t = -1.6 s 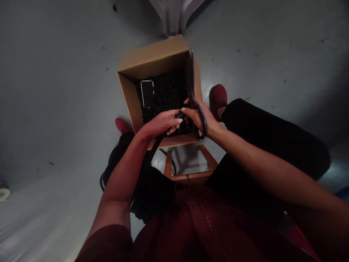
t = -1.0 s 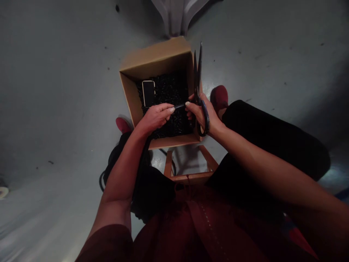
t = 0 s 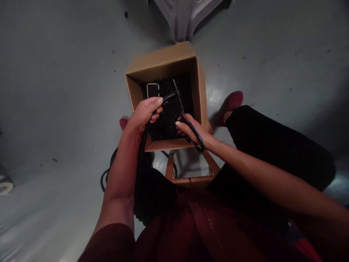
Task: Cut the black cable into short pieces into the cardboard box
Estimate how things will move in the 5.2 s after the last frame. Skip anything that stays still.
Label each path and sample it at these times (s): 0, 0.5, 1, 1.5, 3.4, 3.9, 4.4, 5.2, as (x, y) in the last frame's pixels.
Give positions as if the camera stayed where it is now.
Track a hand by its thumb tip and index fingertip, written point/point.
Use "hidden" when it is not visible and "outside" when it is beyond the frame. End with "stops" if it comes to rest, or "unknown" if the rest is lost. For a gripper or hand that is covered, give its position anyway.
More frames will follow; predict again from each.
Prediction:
left hand: (167, 99)/(166, 105) (169, 101)/(168, 107) (168, 99)/(168, 106) (169, 99)/(167, 105) (172, 102)/(171, 108) (173, 103)/(171, 109) (171, 104)/(171, 109) (165, 102)/(169, 104)
right hand: (175, 123)/(179, 122) (175, 123)/(179, 120) (175, 122)/(177, 118) (175, 122)/(176, 120) (182, 123)/(182, 120) (183, 124)/(183, 122) unknown

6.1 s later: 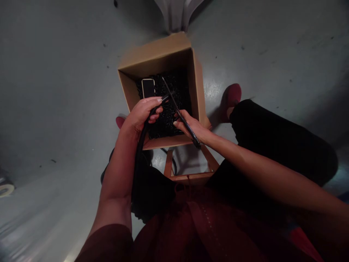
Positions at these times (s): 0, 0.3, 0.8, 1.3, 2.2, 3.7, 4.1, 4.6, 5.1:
black-handled scissors: (178, 112) (178, 111) (180, 111) (180, 112) (182, 111) (198, 93) (200, 90) (204, 87) (188, 105)
long black ribbed cable: (145, 128) (146, 128) (146, 128) (146, 129) (144, 130) (146, 131) (149, 137) (152, 136) (141, 127)
left hand: (164, 102)/(167, 104) (164, 102)/(169, 103) (165, 102)/(169, 103) (165, 102)/(168, 105) (163, 104)/(163, 106) (170, 108)/(173, 104) (175, 117)/(181, 108) (175, 118)/(177, 112) (160, 96)/(160, 95)
right hand: (174, 124)/(175, 117) (174, 123)/(174, 117) (179, 122)/(179, 119) (181, 122)/(179, 120) (180, 121)/(180, 121) (181, 105)/(186, 98) (184, 104)/(188, 95) (187, 99)/(193, 91) (178, 113)/(182, 110)

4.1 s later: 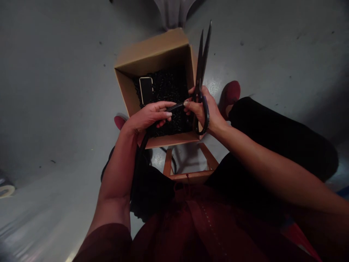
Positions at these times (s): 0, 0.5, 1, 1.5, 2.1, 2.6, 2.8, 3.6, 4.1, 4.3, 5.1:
black-handled scissors: (198, 88) (202, 84) (186, 103) (179, 109) (178, 109) (179, 108) (180, 107) (182, 107) (181, 109) (183, 108) (178, 113)
long black ribbed cable: (147, 136) (150, 135) (138, 126) (140, 126) stops
left hand: (173, 115)/(179, 107) (173, 116)/(175, 111) (157, 94)/(158, 94) (159, 94)/(160, 95) (161, 95)/(161, 97) (161, 95)/(161, 96) (162, 96)/(162, 97) (164, 99)/(165, 102) (160, 99)/(160, 100) (161, 99)/(159, 100) (164, 97)/(162, 100)
right hand: (182, 102)/(186, 93) (185, 97)/(191, 89) (176, 111)/(181, 108) (171, 121)/(175, 117) (170, 121)/(174, 115) (170, 118)/(174, 116) (171, 117)/(174, 116) (178, 117)/(180, 116) (179, 118)/(181, 118) (179, 116)/(182, 117) (170, 122)/(174, 120)

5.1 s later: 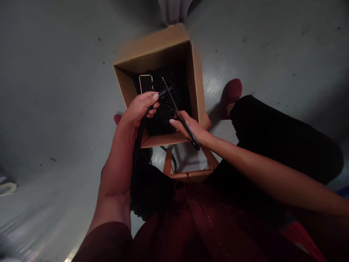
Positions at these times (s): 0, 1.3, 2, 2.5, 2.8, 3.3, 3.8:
black-handled scissors: (178, 112) (180, 110) (181, 111) (186, 102) (193, 97) (201, 88) (189, 101)
long black ribbed cable: (142, 127) (142, 132) (144, 131) (145, 129) (147, 134) (146, 134) (137, 127)
left hand: (163, 95)/(162, 98) (167, 101)/(168, 104) (166, 102)/(166, 104) (166, 109)/(167, 105) (173, 115)/(176, 110) (173, 112)/(176, 105) (156, 97)/(158, 92)
right hand: (170, 121)/(174, 119) (175, 119)/(177, 118) (177, 119)/(180, 120) (177, 111)/(181, 110) (178, 107)/(185, 100) (186, 98)/(192, 92) (178, 108)/(183, 106)

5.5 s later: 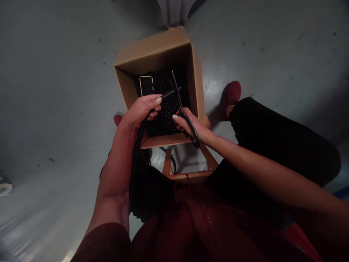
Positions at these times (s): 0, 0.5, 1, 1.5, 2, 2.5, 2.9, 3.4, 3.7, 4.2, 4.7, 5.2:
black-handled scissors: (182, 108) (181, 110) (180, 111) (180, 113) (179, 113) (179, 112) (179, 111) (181, 111) (180, 111) (183, 110) (193, 98) (196, 95)
long black ribbed cable: (142, 127) (142, 128) (142, 127) (140, 125) (143, 127) (144, 128) (144, 128) (145, 129) (145, 129) (144, 128) (146, 137) (151, 140)
left hand: (166, 99)/(167, 99) (166, 99)/(168, 100) (164, 99)/(165, 99) (160, 96)/(161, 96) (165, 98)/(166, 98) (167, 100)/(169, 100) (168, 101)/(170, 102) (169, 102)/(170, 102) (168, 100)/(168, 103) (167, 100)/(166, 101) (174, 111)/(177, 110) (179, 122)/(181, 114)

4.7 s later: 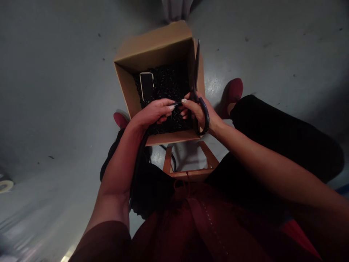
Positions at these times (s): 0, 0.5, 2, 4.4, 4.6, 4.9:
black-handled scissors: (195, 95) (198, 91) (182, 108) (184, 107) stops
long black ribbed cable: (146, 135) (152, 137) (139, 125) (139, 128) stops
left hand: (175, 108)/(178, 107) (180, 119)/(182, 111) (157, 90)/(159, 89) (161, 98)/(164, 98) stops
right hand: (180, 100)/(185, 100) (183, 101)/(190, 96) (173, 115)/(177, 115) (178, 114)/(181, 116) (177, 114)/(183, 116) (178, 110)/(183, 115)

